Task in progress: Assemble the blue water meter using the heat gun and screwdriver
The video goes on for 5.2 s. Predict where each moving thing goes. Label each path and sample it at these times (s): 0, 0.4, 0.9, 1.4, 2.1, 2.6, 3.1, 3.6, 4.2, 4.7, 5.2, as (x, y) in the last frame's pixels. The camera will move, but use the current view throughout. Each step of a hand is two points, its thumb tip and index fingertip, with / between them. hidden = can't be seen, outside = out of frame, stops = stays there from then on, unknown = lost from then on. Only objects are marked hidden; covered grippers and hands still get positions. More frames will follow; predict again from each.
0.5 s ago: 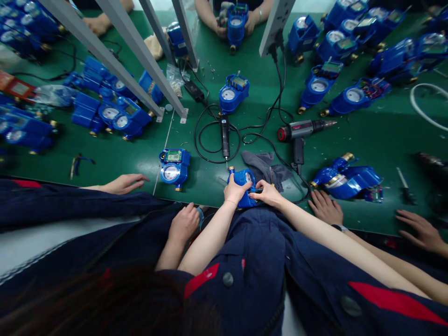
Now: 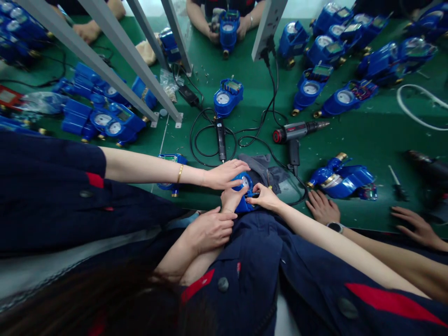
blue water meter with exposed circuit board: (244, 191) (242, 192) (241, 191) (240, 191) (236, 191) (234, 191) (233, 189) (232, 195) (233, 195) (230, 195) (229, 197)
left hand: (221, 210)/(237, 218) (235, 207)/(241, 211) (243, 187)/(240, 186) (217, 199)/(219, 198) (237, 187)/(229, 180) (234, 186)/(226, 179) (233, 183)/(225, 177) (228, 190)/(219, 180) (228, 201)/(218, 187) (223, 201)/(217, 190) (225, 206)/(217, 192)
right hand: (246, 200)/(254, 194) (244, 203)/(252, 195) (242, 204)/(251, 194) (242, 206)/(247, 186) (238, 202)/(245, 180) (233, 202)/(243, 181) (232, 197)/(241, 183) (235, 193)/(240, 183) (241, 194)/(240, 190) (238, 195)/(237, 191) (239, 200)/(237, 193)

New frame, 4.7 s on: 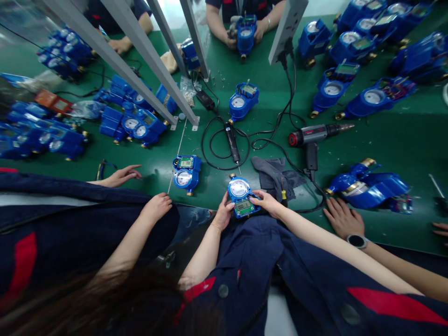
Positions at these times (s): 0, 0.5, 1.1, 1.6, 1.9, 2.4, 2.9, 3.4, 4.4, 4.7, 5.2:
blue water meter with exposed circuit board: (242, 197) (240, 199) (241, 197) (241, 199) (243, 199) (248, 197) (243, 196) (240, 196) (250, 201) stops
left hand: (235, 203)/(229, 192) (236, 208)/(229, 193) (235, 206)/(230, 192) (236, 210)/(230, 194) (238, 208)/(231, 193) (245, 208)/(234, 192) (248, 210)/(233, 195) (238, 212)/(227, 208) (245, 217)/(239, 216) stops
right hand: (250, 197)/(249, 194) (251, 203)/(249, 196) (251, 203)/(250, 194) (251, 208)/(251, 196) (251, 200)/(251, 197) (256, 203)/(252, 205) (250, 205)/(242, 205) (242, 210)/(242, 206) (251, 214)/(250, 215) (255, 217)/(249, 213) (250, 221)/(246, 215)

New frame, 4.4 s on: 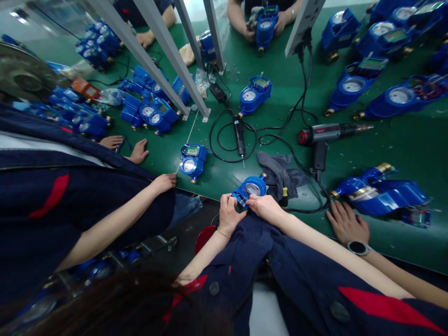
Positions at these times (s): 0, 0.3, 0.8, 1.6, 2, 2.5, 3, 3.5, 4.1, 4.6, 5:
gray and red heat gun: (325, 134) (325, 134) (325, 134) (324, 136) (351, 133) (336, 166) (319, 201) (318, 198) (313, 192) (308, 188) (307, 188)
left hand: (243, 208)/(237, 205) (243, 207)/(238, 206) (243, 210)/(236, 208) (244, 207)/(234, 188) (243, 208)/(236, 192) (242, 208)/(234, 191) (242, 208)/(234, 191) (243, 208)/(231, 191) (244, 209)/(229, 188) (245, 209)/(226, 189) (244, 206)/(222, 189)
right hand: (249, 205)/(247, 207) (252, 209)/(247, 205) (247, 212)/(245, 207) (314, 149)/(330, 145) (338, 159)/(335, 149) unknown

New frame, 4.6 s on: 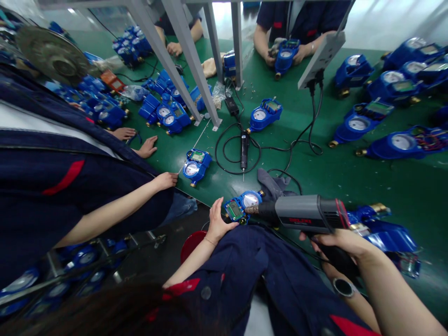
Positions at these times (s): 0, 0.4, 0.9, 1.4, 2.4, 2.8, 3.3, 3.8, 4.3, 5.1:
gray and red heat gun: (300, 214) (298, 213) (339, 214) (333, 189) (327, 185) stops
left hand: (236, 222)/(222, 198) (236, 219)/(218, 198) (222, 211)/(213, 200) (241, 217)/(234, 197) (239, 219)/(232, 200) (237, 217)/(232, 200) (236, 215)/(230, 199) (235, 215)/(229, 199) (237, 217)/(232, 201) (232, 214)/(225, 198)
right hand: (316, 241)/(305, 239) (314, 240)/(303, 238) (328, 232)/(324, 225) (321, 196)/(341, 186) (246, 211)/(242, 211) (244, 208)/(241, 211) (242, 208)/(244, 207) (240, 209)/(243, 206) (238, 207)/(241, 205) (269, 217)/(276, 217)

